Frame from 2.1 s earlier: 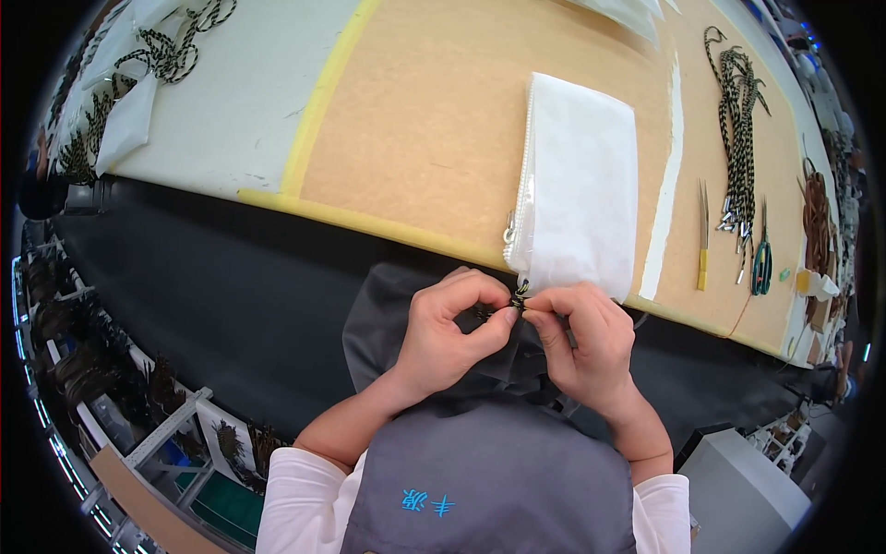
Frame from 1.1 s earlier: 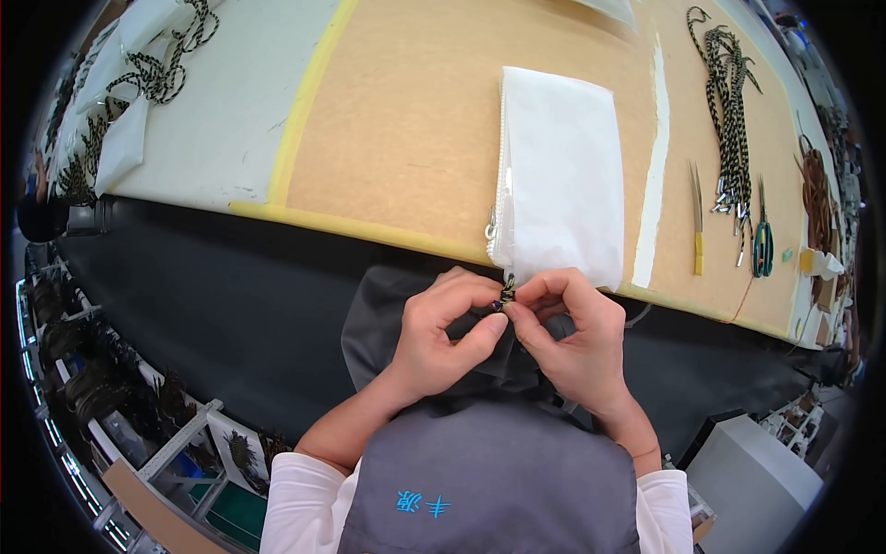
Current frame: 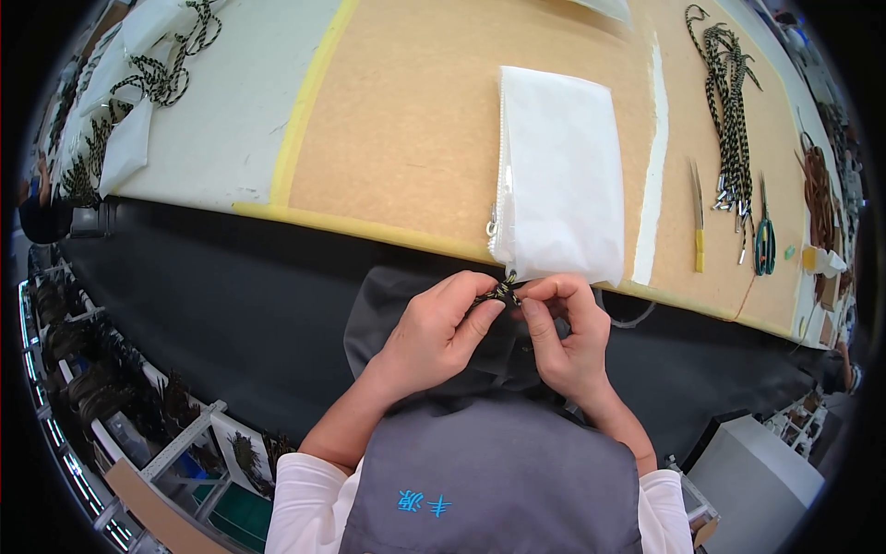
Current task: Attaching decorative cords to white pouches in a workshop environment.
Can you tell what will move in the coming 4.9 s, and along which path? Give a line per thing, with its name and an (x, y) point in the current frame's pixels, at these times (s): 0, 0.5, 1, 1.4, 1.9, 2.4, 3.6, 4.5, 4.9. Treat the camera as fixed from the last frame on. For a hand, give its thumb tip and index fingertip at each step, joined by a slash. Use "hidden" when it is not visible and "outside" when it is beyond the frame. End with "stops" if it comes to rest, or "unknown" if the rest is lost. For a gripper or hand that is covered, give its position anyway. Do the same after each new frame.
white zippered pouch: (558, 175) (556, 176) (556, 176) (555, 175) (558, 185) (552, 195) (548, 167) (551, 172) (555, 148)
black and gold braided cord: (505, 291) (496, 282) (500, 286) (496, 285) (500, 287) (499, 307) (480, 280) (489, 289) (476, 276)
left hand: (495, 302)/(491, 294) (491, 302)/(499, 306) (495, 304)/(495, 303) (500, 315)/(496, 303) (494, 311)/(510, 324) (492, 325)/(513, 343) (484, 297)/(478, 292) (478, 296)/(477, 289) (462, 289)/(467, 278)
right hand: (526, 304)/(531, 294) (540, 308)/(547, 295) (510, 301)/(529, 289) (514, 307)/(525, 299) (515, 308)/(494, 300) (515, 283)/(454, 260) (512, 315)/(509, 302) (500, 333)/(494, 321) (462, 252)/(466, 245)

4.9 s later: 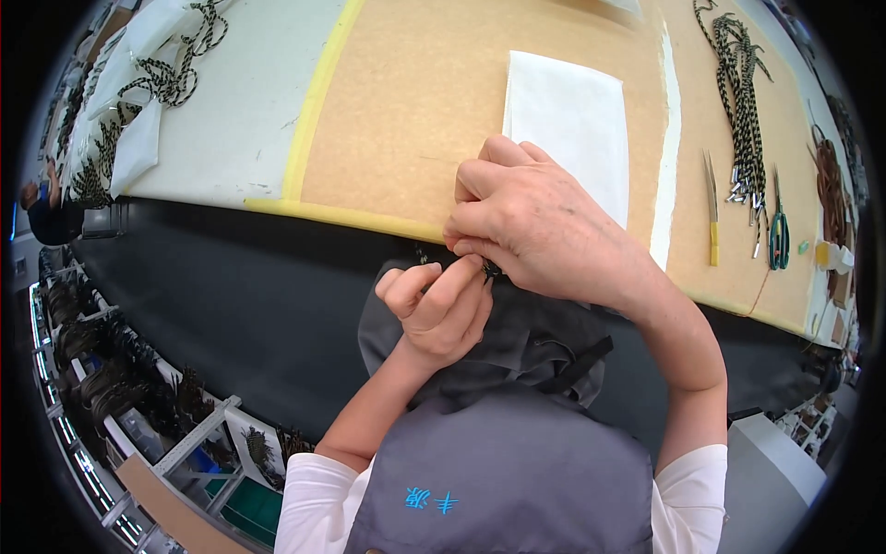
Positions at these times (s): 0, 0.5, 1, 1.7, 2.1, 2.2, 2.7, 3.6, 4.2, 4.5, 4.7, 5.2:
white zippered pouch: (568, 138) (560, 162) (561, 164) (563, 162) (565, 162) (563, 160) (567, 159) (569, 174) (571, 175) (573, 174) (577, 172) (584, 168)
black and gold braided cord: (490, 269) (499, 273) (503, 280) (508, 278) (511, 280) (508, 279) (517, 277) (538, 297) (544, 302) (545, 299) (549, 296) (557, 301)
left hand: (477, 282)/(481, 270) (495, 288)/(493, 286) (490, 287)/(491, 280) (493, 286)/(502, 288) (500, 296)/(497, 291) (500, 293)/(496, 290) (502, 295)/(504, 285) (532, 301)/(540, 285) (536, 298)/(542, 286) (531, 296)/(538, 283) (533, 298)/(539, 286) (551, 287)/(564, 279)
right hand: (476, 244)/(479, 237) (524, 293)/(525, 274) (523, 299)/(530, 302) (521, 297)/(532, 290) (525, 297)/(534, 288) (524, 297)/(531, 286) (522, 292)/(534, 280) (546, 307)/(560, 301) (553, 309)/(557, 295) (552, 311)/(557, 293) (554, 308)/(572, 292) (714, 204)/(718, 207)

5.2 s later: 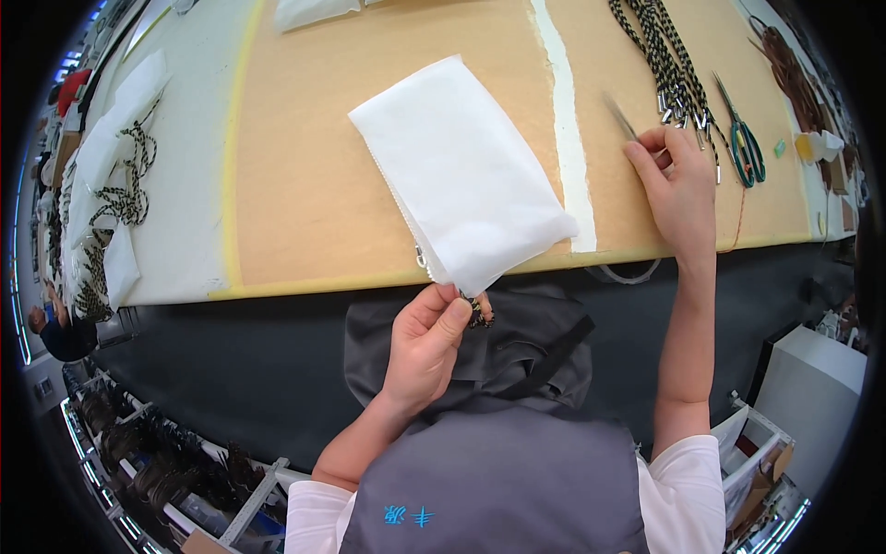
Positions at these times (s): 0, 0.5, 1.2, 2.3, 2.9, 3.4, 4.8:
black and gold braided cord: (475, 312) (470, 310) (471, 311) (469, 312) (468, 309) (469, 320) (450, 313)
yellow-handled metal tweezers: (634, 137) (512, 347) (507, 343) (510, 339) (507, 335) (492, 339) (493, 341)
left hand: (462, 301)/(477, 288) (456, 300)/(477, 296) (455, 303)/(473, 292) (451, 303)/(461, 298) (449, 306)/(456, 299) (443, 316)/(451, 313) (429, 299)/(461, 308)
right hand: (637, 145)/(646, 145) (525, 355)/(502, 367) (514, 347)/(491, 359) (512, 346)/(496, 348) (509, 345)/(500, 344) (491, 344)/(475, 342) (496, 348)/(473, 343)

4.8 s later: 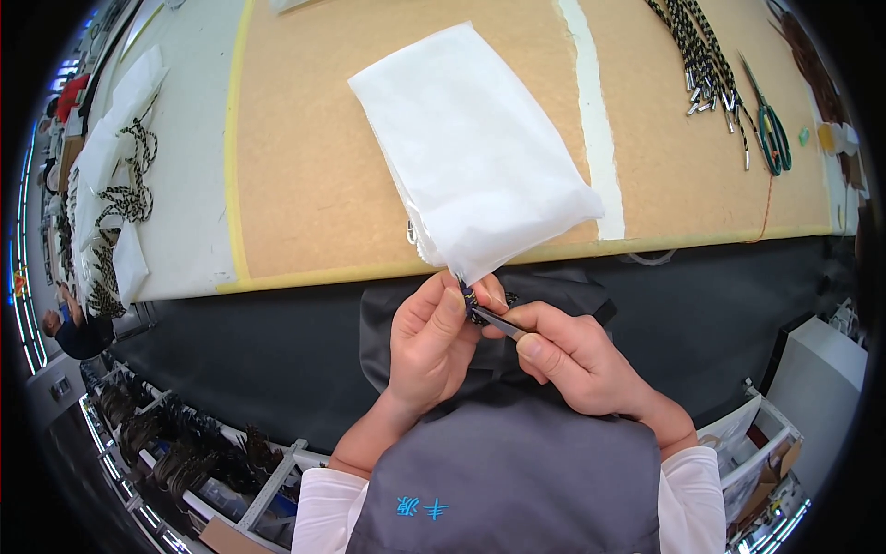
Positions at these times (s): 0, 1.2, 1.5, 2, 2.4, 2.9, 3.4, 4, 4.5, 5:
white zippered pouch: (472, 148) (469, 148) (469, 144) (469, 139) (466, 137) (468, 137) (464, 129) stops
black and gold braided cord: (472, 305) (476, 298) (470, 298) (473, 290) (467, 284) (464, 290) (463, 274) stops
yellow-handled metal tweezers: (518, 334) (517, 327) (512, 327) (518, 321) (508, 324) (503, 306) (509, 319) (512, 314) (509, 307) (499, 312)
left hand: (449, 291)/(485, 300) (457, 297)/(481, 287) (441, 284)/(484, 276) (450, 279)/(494, 282) (448, 282)/(489, 291) (434, 278)/(493, 279) (446, 275)/(489, 278) (433, 265)/(485, 274) (434, 264)/(485, 273) (440, 270)/(487, 262)
right hand: (521, 342)/(496, 336) (529, 326)/(499, 346) (523, 329)/(489, 341) (523, 328)/(499, 329) (516, 325)/(489, 341) (516, 312)/(497, 287) (520, 317)/(485, 334) (516, 318)/(487, 302) (516, 317)/(487, 300) (511, 311)/(481, 326)

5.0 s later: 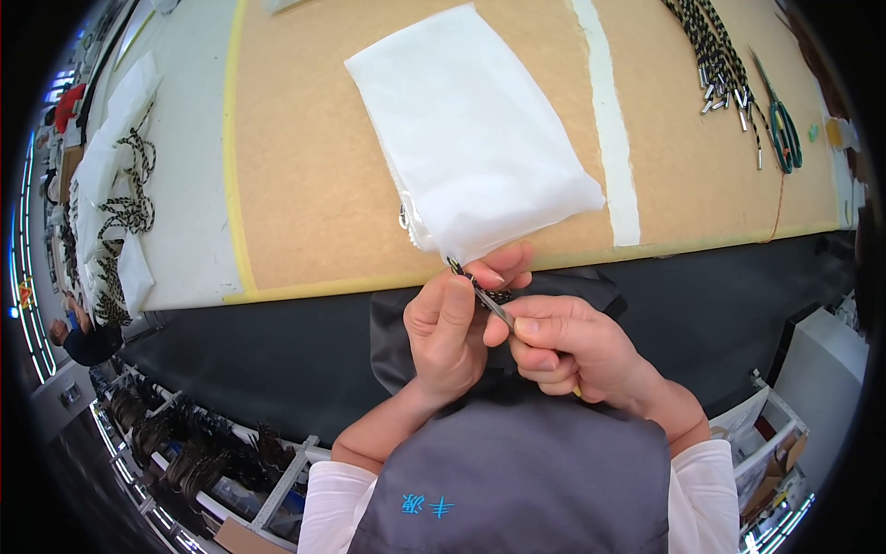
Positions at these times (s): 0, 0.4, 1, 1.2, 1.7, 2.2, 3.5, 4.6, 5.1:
white zippered pouch: (471, 132) (477, 133) (487, 134) (488, 137) (476, 126) (475, 121) (470, 123) (458, 133) (459, 129)
black and gold braided cord: (475, 285) (491, 294) (507, 295) (500, 290) (475, 276) (482, 284) (483, 285) (474, 294) (473, 293)
yellow-handled metal tweezers: (511, 323) (525, 314) (540, 319) (538, 333) (522, 306) (535, 334) (520, 310) (518, 311) (525, 319)
left hand: (450, 282)/(498, 272) (450, 274)/(512, 276) (484, 277)/(539, 284) (486, 293)/(533, 295) (465, 280)/(512, 287) (447, 273)/(499, 293) (432, 272)/(494, 275) (442, 275)/(491, 275) (434, 273)/(481, 277)
right hand: (523, 321)/(493, 337) (531, 330)/(519, 302) (549, 328)/(535, 302) (550, 333)/(519, 341) (529, 326)/(511, 304) (548, 312)/(551, 364) (533, 318)/(537, 343) (523, 330)/(507, 328) (537, 329)/(511, 335)

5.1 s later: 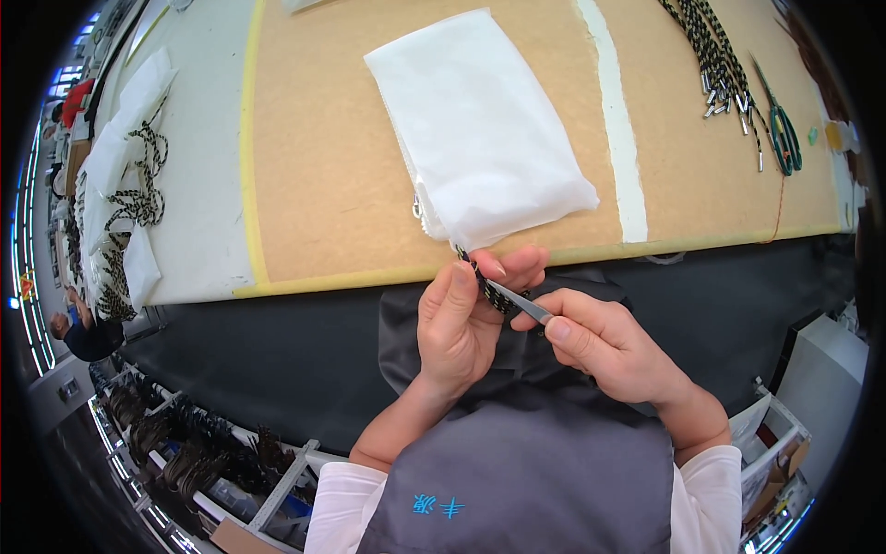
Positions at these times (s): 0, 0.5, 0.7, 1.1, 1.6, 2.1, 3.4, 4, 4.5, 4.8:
yellow-handled metal tweezers: (537, 313) (530, 314) (531, 313) (527, 306) (520, 306) (516, 305) (510, 312) (534, 315) stops
right hand: (549, 322)/(523, 330) (543, 319)/(517, 336) (547, 315)/(516, 336) (548, 300)/(533, 331) (536, 306)/(524, 329) (524, 317)/(516, 313) (523, 313)/(515, 339) (544, 325)/(533, 325) (552, 324)/(530, 340) (543, 320)/(520, 340)

